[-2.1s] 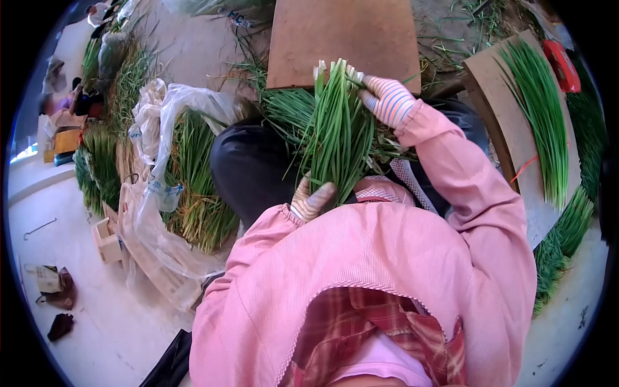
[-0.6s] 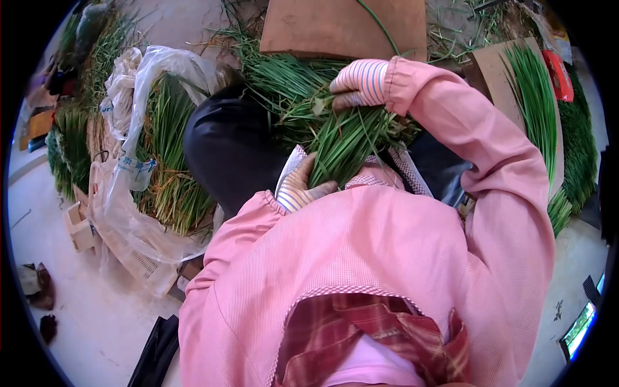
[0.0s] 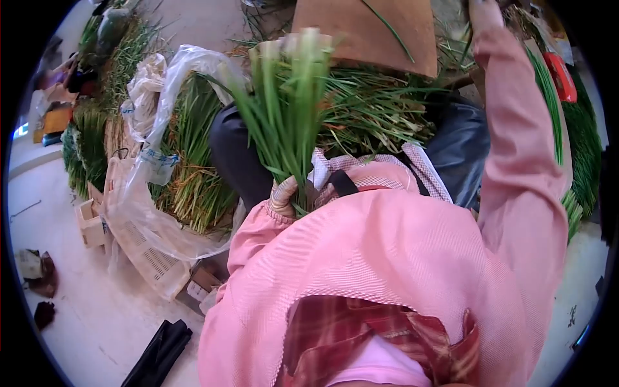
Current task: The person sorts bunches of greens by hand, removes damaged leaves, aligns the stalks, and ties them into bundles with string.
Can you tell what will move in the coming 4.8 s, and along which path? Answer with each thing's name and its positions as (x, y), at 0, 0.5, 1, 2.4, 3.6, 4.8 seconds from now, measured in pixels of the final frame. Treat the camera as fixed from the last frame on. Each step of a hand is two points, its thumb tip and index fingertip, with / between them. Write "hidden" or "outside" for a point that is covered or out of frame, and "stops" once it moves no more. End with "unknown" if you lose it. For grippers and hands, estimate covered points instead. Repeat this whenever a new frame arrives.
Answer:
bunch of trimmed green chives: (288, 116) (296, 113) (326, 115) (347, 119) (340, 111) outside
left hand: (295, 177)/(306, 157) (302, 170)/(323, 168) (342, 170)/(338, 148) (351, 171)/(346, 150) (348, 169)/(343, 148) (328, 7)/outside
right hand: outside (382, 58)/(357, 57) (396, 75)/(385, 66) (470, 20)/(465, 18) (374, 103)/(383, 68) (413, 83)/(409, 73)

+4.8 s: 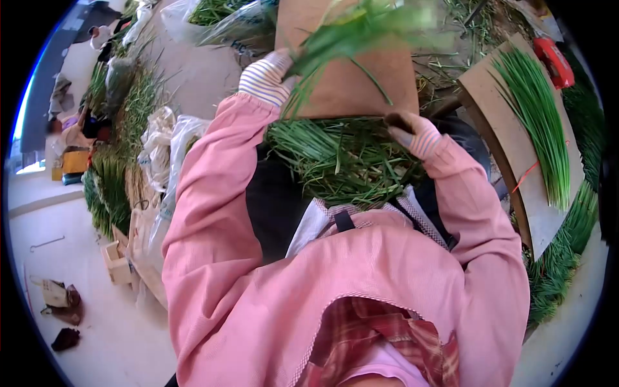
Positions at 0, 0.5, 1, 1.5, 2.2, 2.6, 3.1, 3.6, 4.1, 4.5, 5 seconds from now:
bunch of trimmed green chives: (353, 34) (332, 67) (319, 69) (319, 69) (319, 69) (320, 65) (317, 77) (315, 119) (307, 124) (306, 127) (291, 137)
left hand: (290, 75)/(300, 51) (266, 72)/(275, 43) (266, 151)/(261, 115) (338, 143)/(348, 144) (222, 116)/(226, 107) (283, 133)/(281, 122) (333, 155)/(335, 152) (348, 137)/(339, 138) (327, 139)/(322, 138) (336, 147)/(332, 140) (317, 149)/(306, 144)
right hand: (390, 131)/(386, 120) (395, 110)/(392, 102) (358, 109)/(362, 98) (346, 177)/(343, 159) (386, 104)/(389, 95) (384, 77)/(388, 68) (389, 128)/(387, 139) (363, 186)/(363, 177) (353, 138)/(357, 136) (344, 161)/(348, 158) (357, 120)/(349, 127)

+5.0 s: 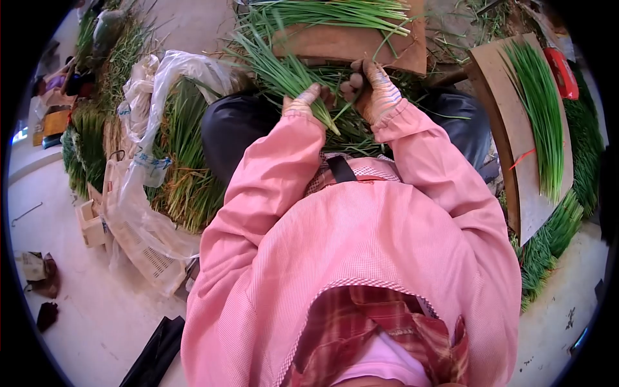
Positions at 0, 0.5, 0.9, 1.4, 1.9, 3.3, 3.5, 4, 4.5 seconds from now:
bunch of trimmed green chives: (288, 75) (153, 52) (277, 62) (298, 66) (259, 54) (305, 74) (293, 62) (254, 59) (261, 43)
left hand: (318, 87)/(304, 83) (202, 23)/(207, 26) (322, 69)/(315, 62) (344, 88)/(346, 84) (289, 53)/(293, 55) (344, 88)/(346, 86) (339, 82)/(335, 77) (287, 55)/(278, 45) (299, 59)/(293, 51)
right hand: (369, 59)/(358, 66) (397, 66)/(398, 56) (397, 29)/(401, 24) (355, 118)/(350, 118) (404, 19)/(403, 8) (361, 108)/(357, 105) (356, 110)/(354, 112) (355, 15)/outside (359, 146)/(352, 123)

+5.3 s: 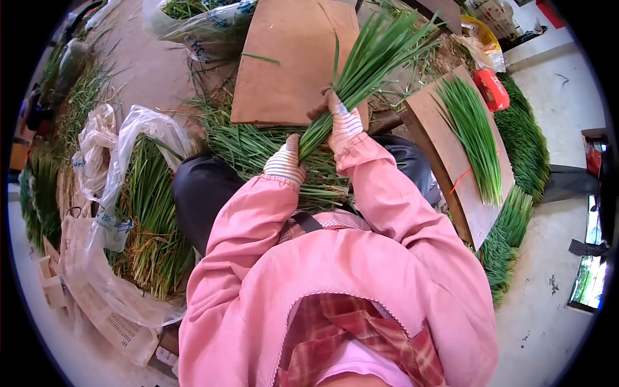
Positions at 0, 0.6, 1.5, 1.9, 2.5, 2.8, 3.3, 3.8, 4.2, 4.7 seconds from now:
bunch of trimmed green chives: (360, 77) (398, 68) (373, 89) (408, 55) (441, 84) (542, 182) (486, 131) (487, 139) (487, 139) hidden
left hand: (300, 159)/(296, 137) (304, 140)/(306, 132) (308, 128)/(308, 125) (304, 135)/(306, 137) (315, 158)/(311, 147) (325, 208)/(331, 166) (328, 208)/(334, 169) (328, 210)/(333, 169) (327, 211)/(331, 169) (268, 200)/(260, 195)
right hand: (331, 92)/(327, 95) (421, 41)/(406, 36) (386, 71)/(379, 67) (438, 29)/(426, 26) (451, 61)/(447, 61) (538, 170)/(538, 169) (488, 149)/(502, 149) (493, 148)/(504, 145) (516, 186)/(518, 183) (432, 118)/(434, 105)

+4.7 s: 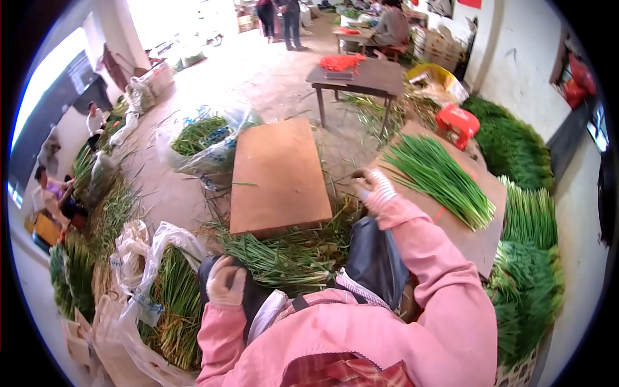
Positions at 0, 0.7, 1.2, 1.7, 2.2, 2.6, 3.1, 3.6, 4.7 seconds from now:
bunch of chives with withered leaves: hidden (195, 319) (195, 319) (194, 323) (192, 326) (194, 330) (201, 335) (183, 322) (177, 280)
left hand: (241, 273)/(236, 270) (232, 324)/(228, 319) (205, 349)/(201, 356) (195, 353)/(195, 362) (192, 357)/(195, 363) (193, 358)/(195, 367) (189, 362)/(189, 361) (163, 356)/(161, 339) (167, 271)/(146, 267)
right hand: (354, 186)/(353, 176) (207, 249)/(204, 247) (180, 302)/(173, 296) (175, 341)/(152, 333) (186, 348)/(176, 350) (180, 351)/(161, 353) (188, 350)/(162, 345) (176, 343)/(148, 337) (148, 290)/(128, 270)

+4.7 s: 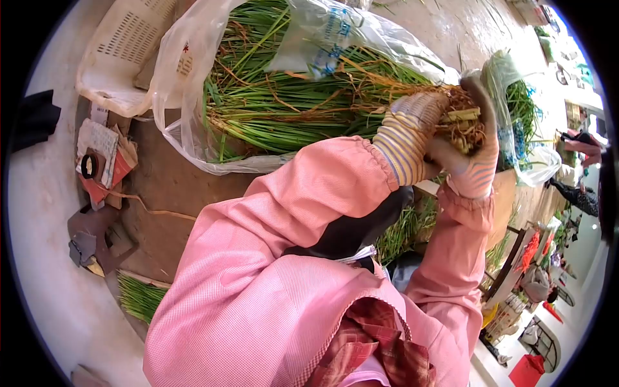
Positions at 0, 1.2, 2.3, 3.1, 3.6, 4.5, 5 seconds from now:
bunch of chives with withered leaves: (382, 97) (516, 241) (439, 218) (449, 214) (451, 214) (448, 214) (453, 222)
left hand: (444, 159)/(453, 105) (511, 296)/(505, 295) (421, 279)/(426, 261) (406, 281)/(429, 257) (432, 250)/(430, 252) (429, 288)/(437, 271) (428, 281)/(431, 268)
right hand: (431, 139)/(470, 84) (472, 321)/(480, 326) (435, 278)/(433, 257) (425, 273)/(430, 249) (430, 285)/(448, 265) (451, 268)/(454, 261) (459, 286)/(464, 284)

